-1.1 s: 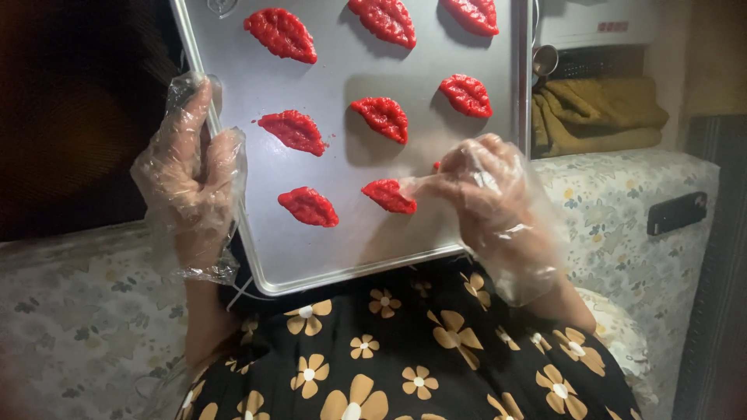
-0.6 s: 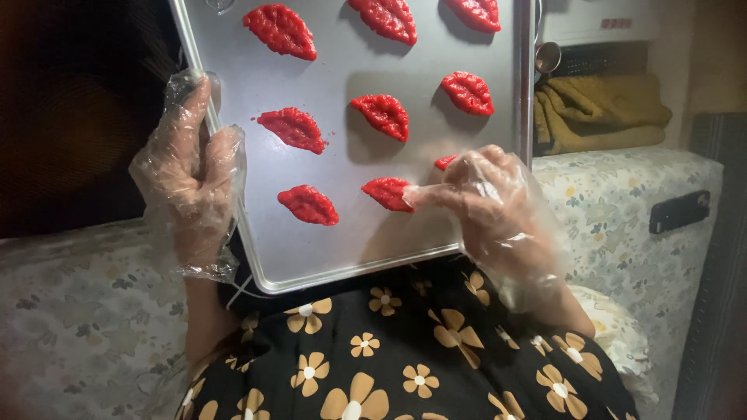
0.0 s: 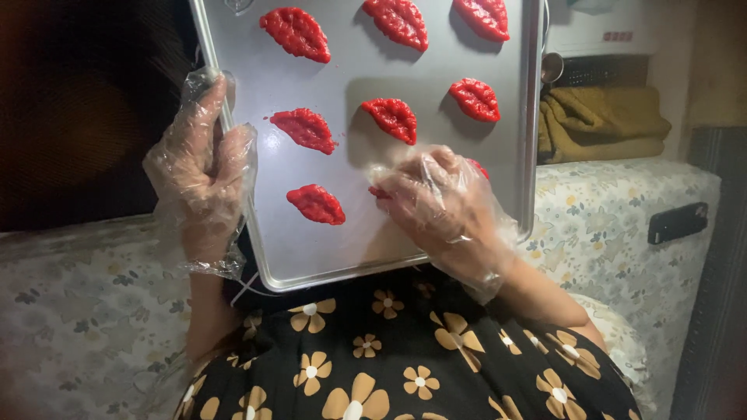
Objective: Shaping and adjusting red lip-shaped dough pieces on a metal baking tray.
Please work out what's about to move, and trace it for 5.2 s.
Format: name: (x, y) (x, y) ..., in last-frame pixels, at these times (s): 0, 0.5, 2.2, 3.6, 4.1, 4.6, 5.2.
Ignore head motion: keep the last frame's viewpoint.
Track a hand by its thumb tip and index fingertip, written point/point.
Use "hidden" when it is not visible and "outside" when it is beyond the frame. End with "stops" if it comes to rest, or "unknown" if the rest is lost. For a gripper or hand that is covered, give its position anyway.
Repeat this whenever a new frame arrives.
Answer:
right hand: (378, 192)/(375, 178) (417, 175)/(401, 169) (466, 112)/(480, 77) (581, 107)/(558, 101) (473, 94)/(468, 80) (468, 109)/(460, 87) (496, 115)/(500, 101)

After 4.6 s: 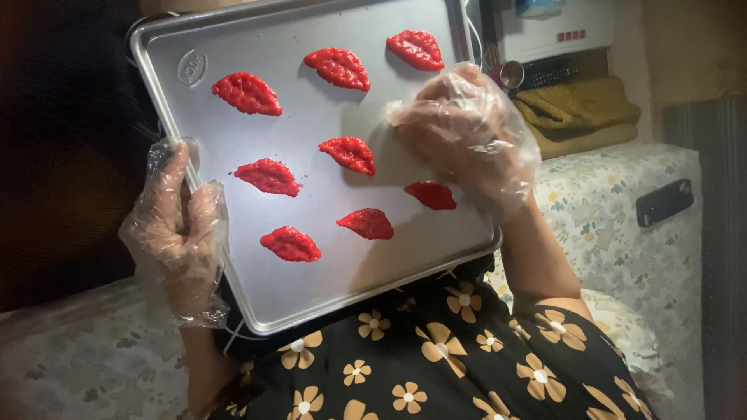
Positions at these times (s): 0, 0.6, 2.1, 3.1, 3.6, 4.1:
right hand: (410, 139)/(400, 120) (441, 138)/(440, 126) (417, 56)/(432, 27) (468, 41)/(424, 23) (447, 69)/(455, 41) (515, 7)/(485, 6)

